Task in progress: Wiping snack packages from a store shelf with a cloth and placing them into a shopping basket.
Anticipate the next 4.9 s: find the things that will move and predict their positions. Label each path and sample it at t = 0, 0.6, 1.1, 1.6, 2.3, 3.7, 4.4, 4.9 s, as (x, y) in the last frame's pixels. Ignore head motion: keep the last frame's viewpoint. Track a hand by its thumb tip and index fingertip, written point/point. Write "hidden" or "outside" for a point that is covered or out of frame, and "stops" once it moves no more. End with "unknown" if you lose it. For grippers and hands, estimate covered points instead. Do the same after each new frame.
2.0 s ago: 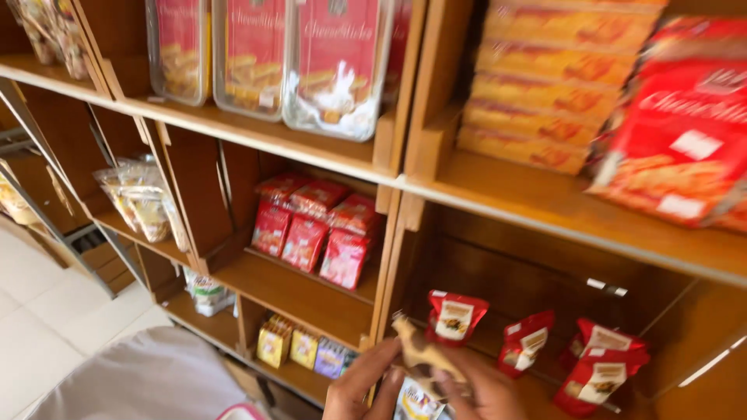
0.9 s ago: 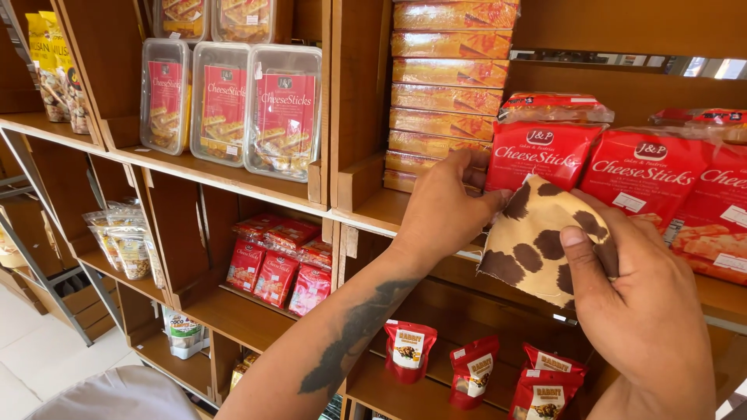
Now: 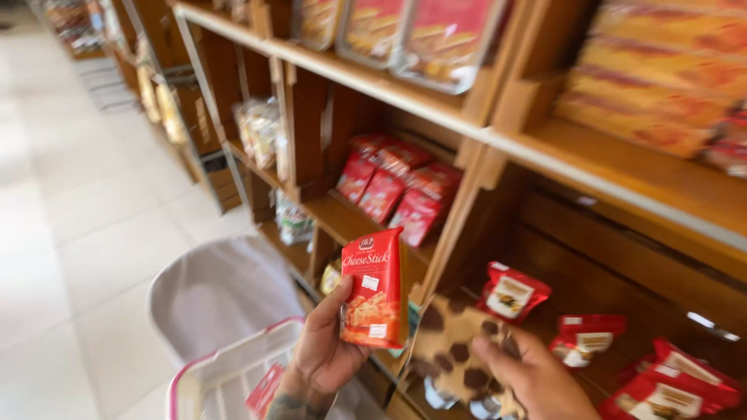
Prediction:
tan cloth with brown spots: (459, 350) (321, 360) (320, 413) outside outside (313, 350) outside (260, 388)
red CheeseSticks packet: (372, 288) (292, 346) (283, 356) (276, 361) (272, 360) (272, 360) (260, 369) (260, 362)
left hand: (345, 278)/(376, 270) (256, 355)/(294, 333) (238, 368)/(273, 338) (225, 378)/(267, 344) (229, 381)/(261, 347) (275, 372)/(267, 351) (212, 378)/(278, 341) (227, 371)/(290, 341)
right hand: (481, 348)/(470, 332) (352, 409)/(313, 376) outside/(310, 418) outside outside (298, 390)/(299, 353) outside (309, 412)/(265, 386)

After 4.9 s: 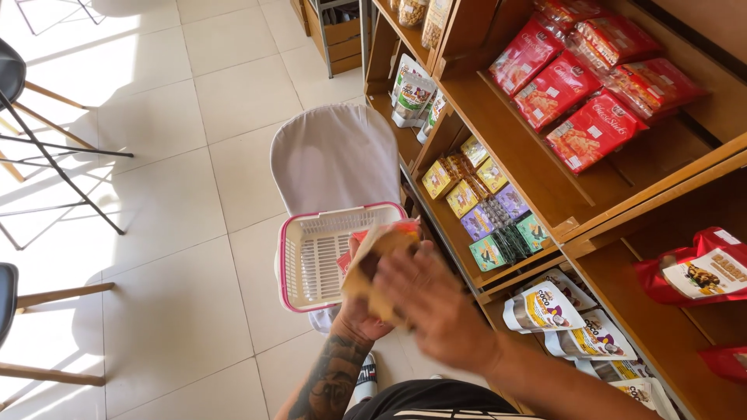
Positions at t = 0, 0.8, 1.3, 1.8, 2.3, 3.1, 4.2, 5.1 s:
tan cloth with brown spots: (383, 266) (420, 224) (407, 313) (396, 291) (371, 284) (375, 280) hidden hidden
red CheeseSticks packet: (379, 239) (383, 277) (388, 297) (362, 270) (329, 286) stops
left hand: (345, 236)/(409, 228) (339, 249)/(399, 238) (374, 289)/(383, 283) (356, 273)/(356, 271) (326, 281)/(321, 281) (354, 280)/(354, 277) outside unknown
right hand: (423, 304)/(392, 267) (435, 259)/(422, 217) (386, 314)/(391, 298) (375, 275)/(378, 272) (373, 280)/(374, 271) (379, 273)/(375, 270) unknown

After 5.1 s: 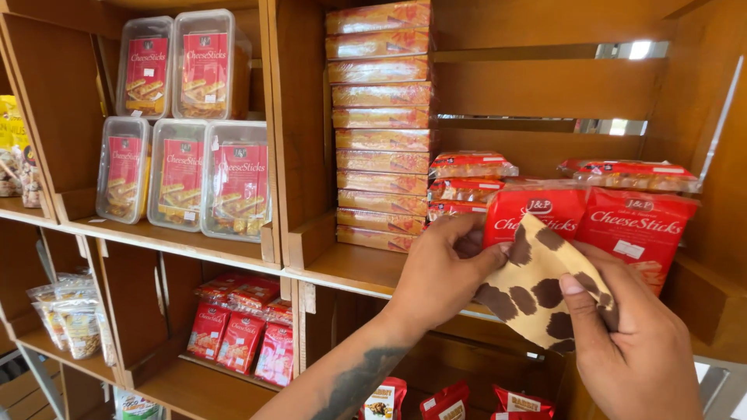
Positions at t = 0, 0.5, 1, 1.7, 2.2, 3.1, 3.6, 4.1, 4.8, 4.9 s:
tan cloth with brown spots: (543, 286) outside outside outside outside outside outside outside outside outside
red CheeseSticks packet: (531, 216) (297, 415) outside outside outside outside outside outside outside outside
left hand: (504, 255)/(498, 232) outside/(288, 395) outside outside outside outside outside outside outside outside
right hand: (564, 283)/(573, 256) outside/(353, 417) outside outside outside outside outside outside outside outside

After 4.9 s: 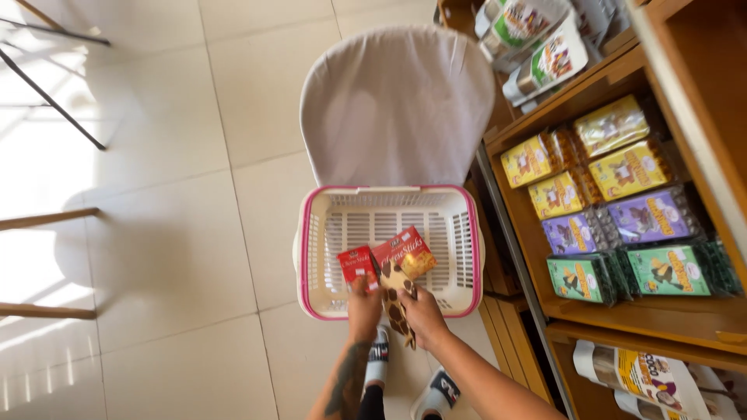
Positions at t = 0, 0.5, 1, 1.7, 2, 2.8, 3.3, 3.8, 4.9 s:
tan cloth with brown spots: (398, 297) (427, 308) (698, 395) hidden hidden hidden hidden outside outside
red CheeseSticks packet: (358, 267) (350, 284) stops
left hand: (379, 288)/(367, 276) (417, 308)/(417, 286) (666, 404)/(674, 343) unknown
right hand: (400, 290)/(393, 290) (430, 309)/(417, 299) outside/(702, 385) unknown

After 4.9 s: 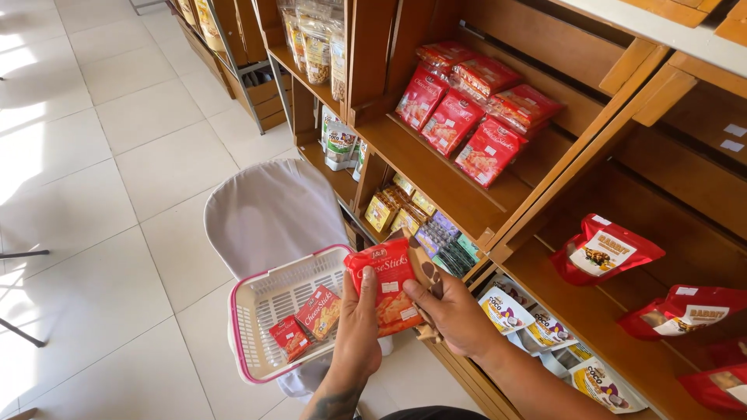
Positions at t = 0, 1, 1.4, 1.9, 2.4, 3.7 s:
tan cloth with brown spots: (425, 274) (364, 274) (348, 256) (348, 270) (347, 273) (341, 340)
red CheeseSticks packet: (386, 286) (355, 301) (365, 308) (353, 308) (353, 319) (299, 336)
left hand: (365, 271)/(375, 254) (326, 272)/(363, 250) (340, 282)/(370, 264) (324, 274)/(357, 256) (330, 293)/(358, 276) (298, 339)/(290, 339)
right hand: (412, 280)/(400, 276) (387, 329)/(360, 290) (369, 306)/(348, 267) (379, 322)/(352, 280) (363, 319)/(349, 283) (338, 336)/(337, 334)

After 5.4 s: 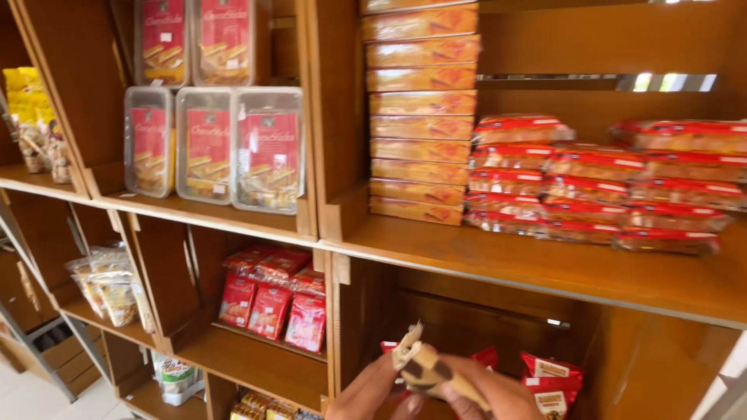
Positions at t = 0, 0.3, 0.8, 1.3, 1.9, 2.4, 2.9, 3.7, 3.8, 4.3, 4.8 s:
tan cloth with brown spots: (430, 367) (539, 282) (568, 61) (514, 87) (517, 85) (519, 230) (402, 342) outside outside outside outside
red CheeseSticks packet: (522, 128) (522, 128) (522, 128) (507, 130) (518, 131) (499, 188) (333, 404) outside outside outside outside
left hand: (406, 373)/(402, 331) (507, 311)/(500, 266) (482, 180)/(485, 134) (477, 173)/(470, 145) (455, 143)/(470, 160) (444, 196)/(470, 194) (317, 414)/(319, 361) outside outside outside outside
right hand: (452, 394)/(441, 360) (561, 299)/(553, 239) (567, 136)/(560, 108) (542, 139)/(537, 135) (548, 136)/(545, 128) (516, 273)/(521, 242) unknown

